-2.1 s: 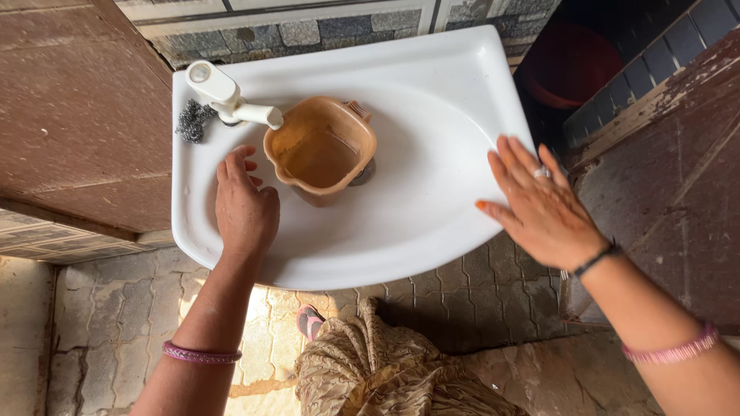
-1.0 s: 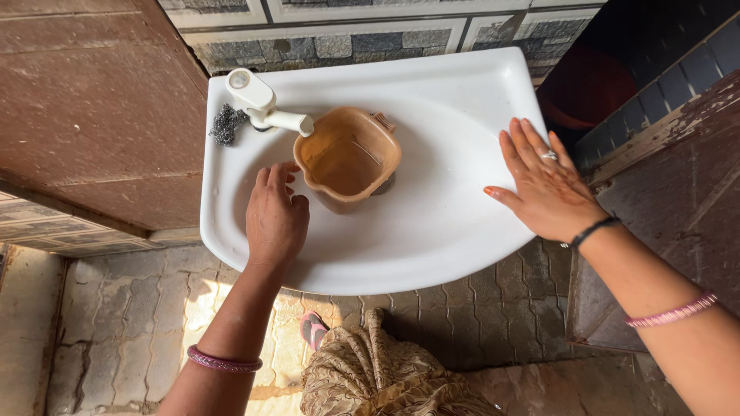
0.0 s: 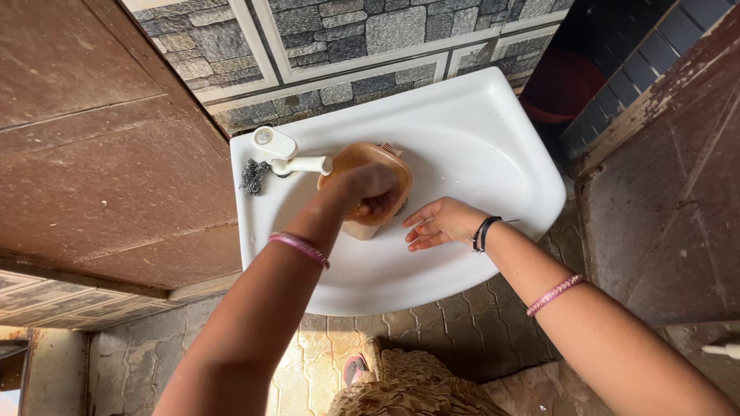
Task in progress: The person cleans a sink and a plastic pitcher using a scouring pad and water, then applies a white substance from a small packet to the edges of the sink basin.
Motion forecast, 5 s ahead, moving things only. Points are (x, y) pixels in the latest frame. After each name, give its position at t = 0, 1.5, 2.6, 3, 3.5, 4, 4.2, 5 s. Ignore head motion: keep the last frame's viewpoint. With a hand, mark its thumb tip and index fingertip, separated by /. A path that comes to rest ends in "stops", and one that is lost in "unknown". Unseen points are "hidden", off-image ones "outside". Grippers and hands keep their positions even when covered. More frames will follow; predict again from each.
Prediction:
left hand: (385, 189)/(385, 205) (419, 296)/(418, 264) (372, 320)/(350, 280) (483, 285)/(471, 247) (469, 306)/(413, 267) (433, 267)/(414, 276) (438, 269)/(431, 274) (355, 265)/(342, 273)
right hand: (423, 229)/(410, 228) (407, 239)/(399, 241) (452, 200)/(443, 203) (438, 221)/(434, 216) (437, 225)/(433, 216) (435, 218)/(434, 214) (437, 215)/(433, 214) (439, 226)/(437, 228)

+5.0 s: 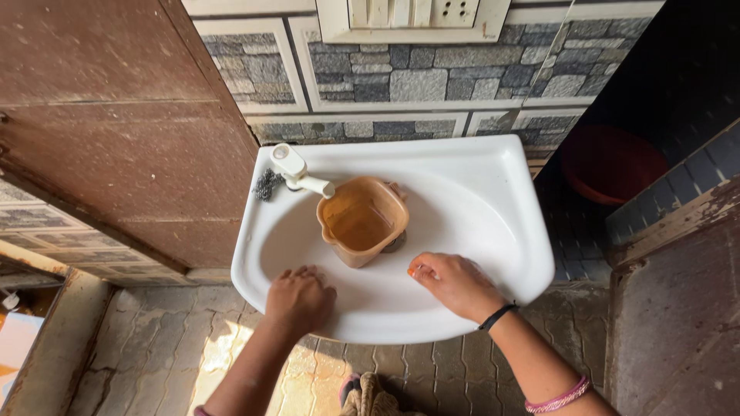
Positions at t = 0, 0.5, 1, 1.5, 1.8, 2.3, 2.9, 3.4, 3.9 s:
left hand: (331, 286)/(320, 289) (350, 299)/(354, 289) (383, 321)/(375, 299) (439, 323)/(422, 298) (361, 312)/(343, 294) (398, 333)/(394, 300) (416, 316)/(412, 306) (361, 222)/(358, 222) (390, 215)/(374, 231)
right hand: (415, 272)/(416, 273) (412, 270)/(414, 278) (409, 274)/(409, 279) (410, 268)/(408, 280) (409, 265)/(406, 277) (407, 270)/(402, 272) (403, 290)/(411, 266) (314, 341)/(320, 288) (420, 296)/(427, 296)

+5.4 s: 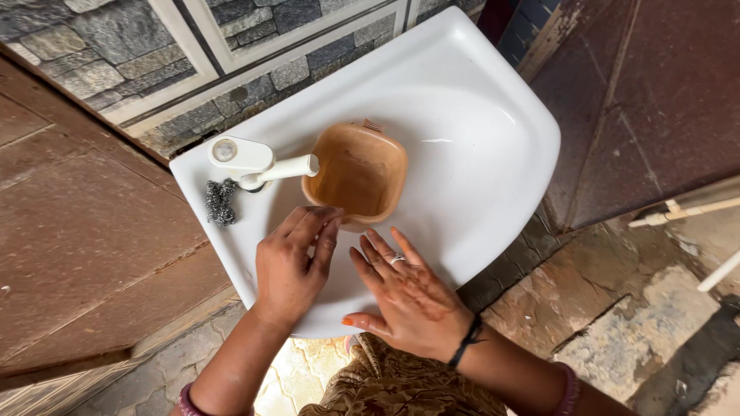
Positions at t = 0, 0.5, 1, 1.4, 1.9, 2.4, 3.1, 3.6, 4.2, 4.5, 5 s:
left hand: (333, 225)/(335, 210) (322, 228)/(325, 206) (319, 223)/(320, 202) (316, 221)/(317, 203) (315, 223)/(315, 204) (311, 222)/(314, 201) (319, 224)/(319, 193) (318, 226)/(318, 195) (314, 232)/(317, 191) stops
right hand: (348, 323)/(362, 248) (444, 249)/(457, 185) (504, 279)/(493, 223) (441, 292)/(422, 269) (486, 258)/(466, 238) (537, 160)/(579, 118) (519, 212)/(547, 172) (545, 138)/(558, 116) (554, 128)/(568, 108) (529, 91)/(531, 86) (538, 94)/(538, 87)

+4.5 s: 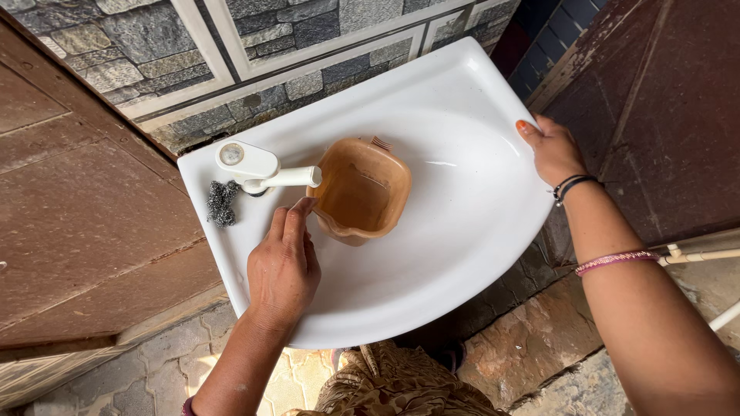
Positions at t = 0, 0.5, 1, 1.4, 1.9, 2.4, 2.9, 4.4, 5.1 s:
tan plastic pitcher: (358, 188) (358, 188) (358, 188) (358, 188) (327, 203) (375, 185) stops
left hand: (301, 235)/(309, 197) (303, 235)/(309, 197) (263, 234)/(269, 212) (354, 197)/(356, 183) (342, 214)/(339, 222) (524, 99)/(527, 102) (418, 137)/(427, 135) (318, 252)/(311, 225) (323, 242)/(322, 225)
right hand: (520, 124)/(524, 120) (529, 128)/(530, 122) (524, 136)/(518, 118) (502, 91)/(497, 78) (502, 162)/(501, 146) (493, 164)/(485, 114) (471, 146)/(463, 90) (459, 157)/(446, 94) (438, 156)/(416, 154)

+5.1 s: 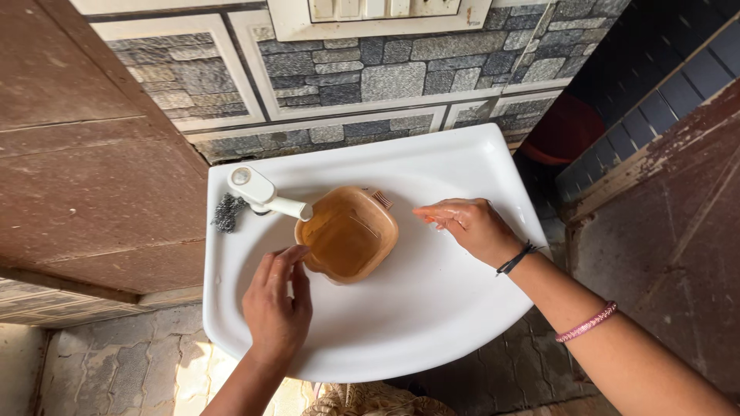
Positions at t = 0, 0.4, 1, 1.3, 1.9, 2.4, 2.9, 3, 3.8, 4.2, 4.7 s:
tan plastic pitcher: (347, 233) (346, 238) (346, 230) (346, 230) (346, 230) (346, 230) (346, 239) (336, 239) (362, 240) stops
left hand: (299, 263)/(302, 249) (291, 264)/(293, 247) (310, 263)/(318, 248) (485, 212)/(493, 186) (512, 156)/(463, 123) (513, 173)/(466, 132) (358, 247)/(352, 258) (351, 246)/(346, 251) (375, 229)/(358, 240) (447, 130)/(464, 131) (426, 196)/(399, 145)
right hand: (439, 217)/(418, 209) (345, 257)/(335, 251) (361, 194)/(377, 196) (459, 118)/(441, 128) (498, 113)/(485, 116) (481, 136)/(468, 128) (460, 193)/(455, 158) (452, 204)/(456, 151) (445, 201)/(477, 134) (447, 202)/(465, 146) (444, 193)/(475, 135)

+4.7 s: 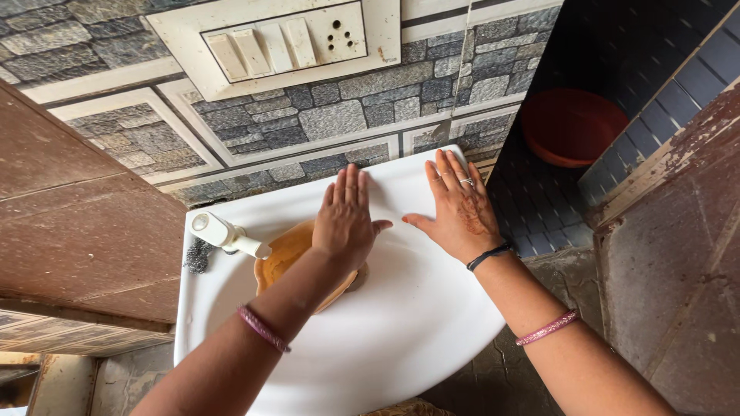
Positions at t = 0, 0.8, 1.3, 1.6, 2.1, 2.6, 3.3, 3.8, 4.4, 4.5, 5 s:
tan plastic pitcher: (303, 267) (303, 267) (303, 267) (307, 268) (311, 270) (311, 270) (311, 270) (311, 270) (319, 266) stops
left hand: (389, 222)/(361, 174) (410, 202)/(383, 165) (322, 246)/(313, 252) (339, 265)/(332, 273) (363, 217)/(350, 229) (351, 170)/(338, 198) (397, 164)/(402, 178) (346, 234)/(337, 237) (349, 270)/(338, 278) (352, 269)/(340, 279) (315, 187)/(312, 187)
right hand: (404, 218)/(431, 159) (409, 223)/(429, 161) (404, 226)/(429, 161) (403, 225)/(429, 160) (412, 225)/(401, 179) (407, 223)/(408, 178) (406, 225)/(406, 188) (403, 227)/(397, 188) (406, 226)/(391, 202) stops

